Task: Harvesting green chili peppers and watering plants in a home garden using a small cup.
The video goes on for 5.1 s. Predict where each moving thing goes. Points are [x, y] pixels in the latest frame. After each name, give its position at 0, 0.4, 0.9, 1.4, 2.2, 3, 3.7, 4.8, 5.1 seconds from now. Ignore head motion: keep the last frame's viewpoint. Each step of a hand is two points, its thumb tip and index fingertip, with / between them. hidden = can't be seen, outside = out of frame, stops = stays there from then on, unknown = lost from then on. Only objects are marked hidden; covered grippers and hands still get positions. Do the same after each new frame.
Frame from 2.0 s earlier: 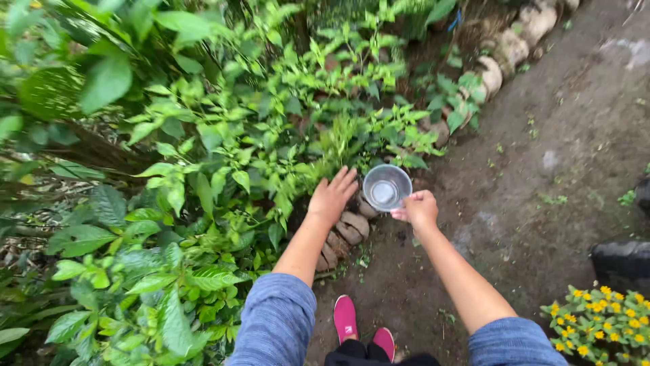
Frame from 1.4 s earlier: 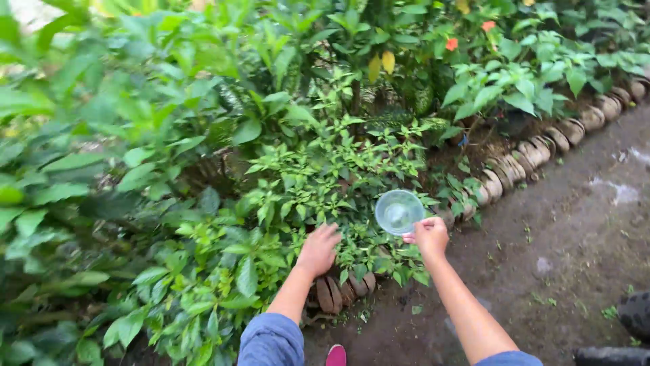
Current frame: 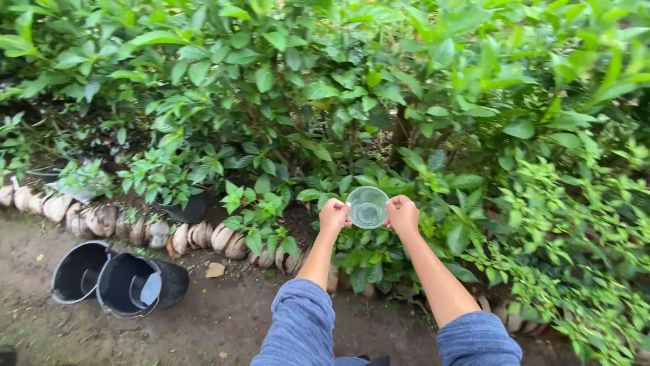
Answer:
small clear plastic cup: [368, 207] [319, 189] [269, 181] [243, 179] [216, 198] [179, 219] [154, 225] [169, 240] [155, 235]
left hand: [350, 202]/[345, 207] [302, 189]/[302, 185] [254, 187]/[253, 184] [231, 189]/[228, 187] [206, 209]/[204, 208] [173, 231]/[170, 230] [154, 240]/[148, 242] [159, 240]/[152, 243] [146, 239]/[137, 240]
right hand: [388, 202]/[388, 204] [334, 179]/[334, 184] [278, 166]/[279, 170] [248, 163]/[251, 167] [216, 181]/[219, 184] [179, 202]/[183, 203] [151, 210]/[155, 209] [188, 236]/[188, 233] [171, 233]/[172, 229]

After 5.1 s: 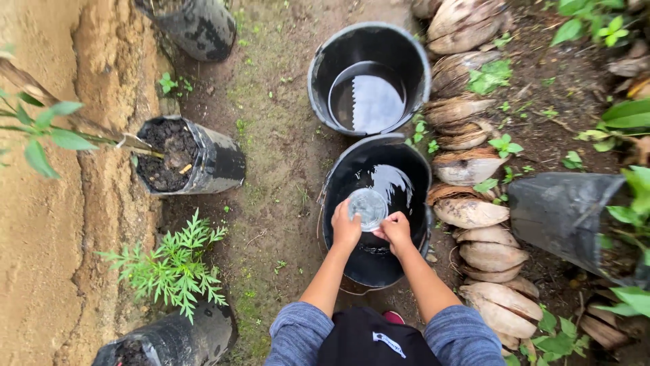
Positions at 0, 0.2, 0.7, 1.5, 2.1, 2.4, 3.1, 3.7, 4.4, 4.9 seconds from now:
small clear plastic cup: [367, 209] [372, 210] [399, 211] [544, 191] outside outside outside outside outside outside
left hand: [358, 213]/[348, 198] [354, 212]/[342, 195] [377, 212]/[375, 202] [521, 176]/[511, 177] outside outside outside outside outside outside
right hand: [380, 221]/[386, 218] [387, 222]/[395, 219] [420, 223]/[427, 221] [574, 208]/[583, 207] outside outside outside outside outside outside

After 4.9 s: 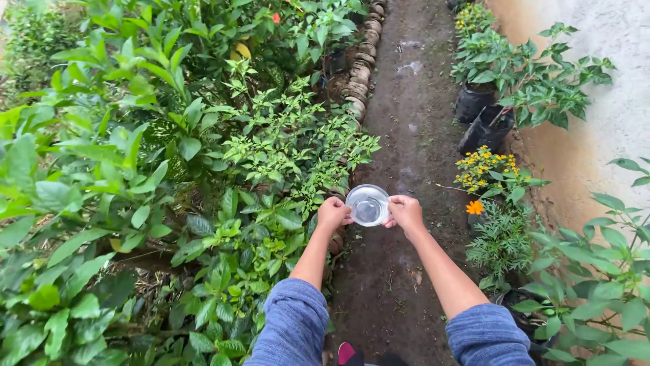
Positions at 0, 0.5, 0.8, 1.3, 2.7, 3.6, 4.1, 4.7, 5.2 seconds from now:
small clear plastic cup: [368, 205] [382, 173] [394, 144] [398, 113] [373, 78] [361, 83] [356, 91] [346, 101] [342, 102]
left hand: [351, 208]/[344, 208] [366, 177]/[361, 176] [378, 150]/[373, 149] [383, 119]/[379, 120] [363, 86]/[360, 86] [353, 88]/[351, 91] [345, 97]/[340, 94] [319, 66]/[319, 47] [316, 55]/[307, 46]
right hand: [388, 202]/[385, 201] [401, 169]/[398, 169] [413, 139]/[408, 138] [415, 106]/[411, 106] [388, 72]/[383, 72] [372, 75]/[369, 76] [365, 86]/[363, 87] [356, 97]/[353, 97] [352, 99]/[350, 99]

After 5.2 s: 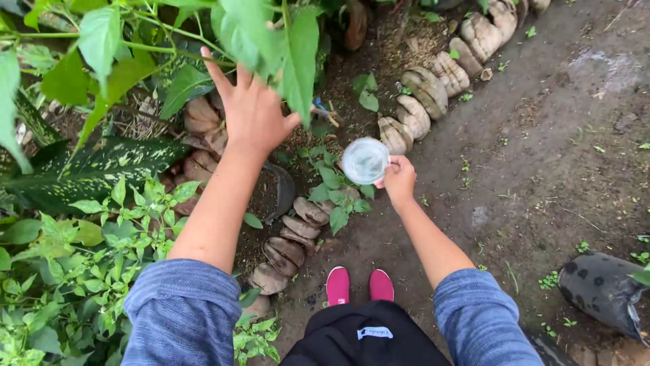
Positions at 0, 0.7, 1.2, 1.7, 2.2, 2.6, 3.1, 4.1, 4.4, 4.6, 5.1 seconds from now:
small clear plastic cup: [366, 162] [367, 159] [377, 157] [378, 149] [370, 149] [362, 148] [355, 148] [360, 129] [354, 116] [354, 115] [387, 97]
left hand: [303, 102]/[285, 68] [314, 124]/[296, 67] [314, 125]/[290, 75] [313, 127]/[287, 76] [310, 129]/[285, 80] [307, 128]/[280, 77] [310, 123]/[279, 75] [305, 123]/[277, 74] [303, 123]/[282, 71] [306, 124]/[290, 70] [297, 93]/[298, 41]
right hand: [387, 165]/[385, 159] [386, 162]/[386, 157] [394, 161]/[396, 154] [395, 154]/[396, 147] [386, 153]/[389, 145] [377, 152]/[382, 146] [366, 151]/[373, 145] [371, 140]/[375, 134] [364, 131]/[371, 112] [364, 120]/[363, 109] [391, 99]/[402, 95]

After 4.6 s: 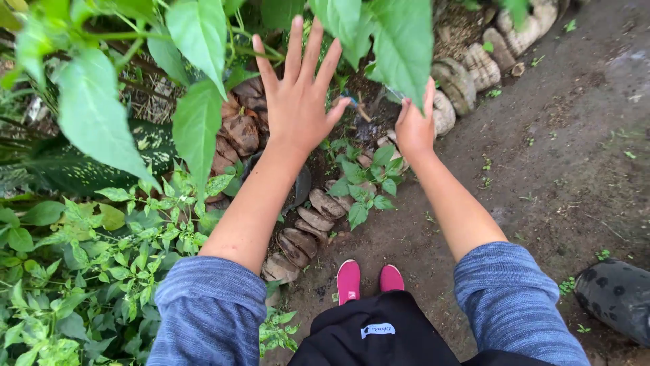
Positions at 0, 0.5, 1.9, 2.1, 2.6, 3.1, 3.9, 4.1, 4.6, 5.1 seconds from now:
small clear plastic cup: [396, 94] [435, 76] [294, 24] [229, 64] [122, 205] [42, 338] outside outside outside outside
left hand: [348, 100]/[338, 38] [339, 65]/[348, 4] [261, 49]/[263, 60] [207, 93]/[210, 103] [116, 236]/[112, 227] outside/[45, 359] outside outside outside outside
right hand: [406, 100]/[408, 88] [440, 78]/[453, 75] outside [247, 12]/[250, 19] [107, 169]/[115, 169] [9, 310]/[22, 307] outside outside outside outside

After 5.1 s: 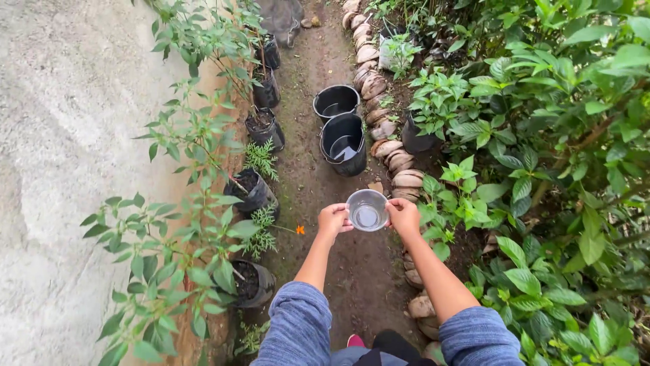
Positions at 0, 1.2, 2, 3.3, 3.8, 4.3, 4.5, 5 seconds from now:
small clear plastic cup: [367, 210] [339, 126] [320, 102] [314, 113] [306, 117] [302, 100] [307, 90] [335, 57]
left hand: [348, 211]/[350, 206] [324, 129]/[324, 127] [306, 102]/[308, 99] [299, 113]/[297, 110] [298, 111]/[295, 108] [294, 99]/[290, 93] [298, 88]/[297, 85] [325, 53]/[327, 51]
right hand: [386, 203]/[384, 203] [353, 119]/[355, 123] [333, 101]/[334, 104] [317, 118]/[318, 115] [315, 129]/[317, 128] [309, 107]/[313, 105] [314, 93]/[318, 92] [344, 63]/[348, 62]

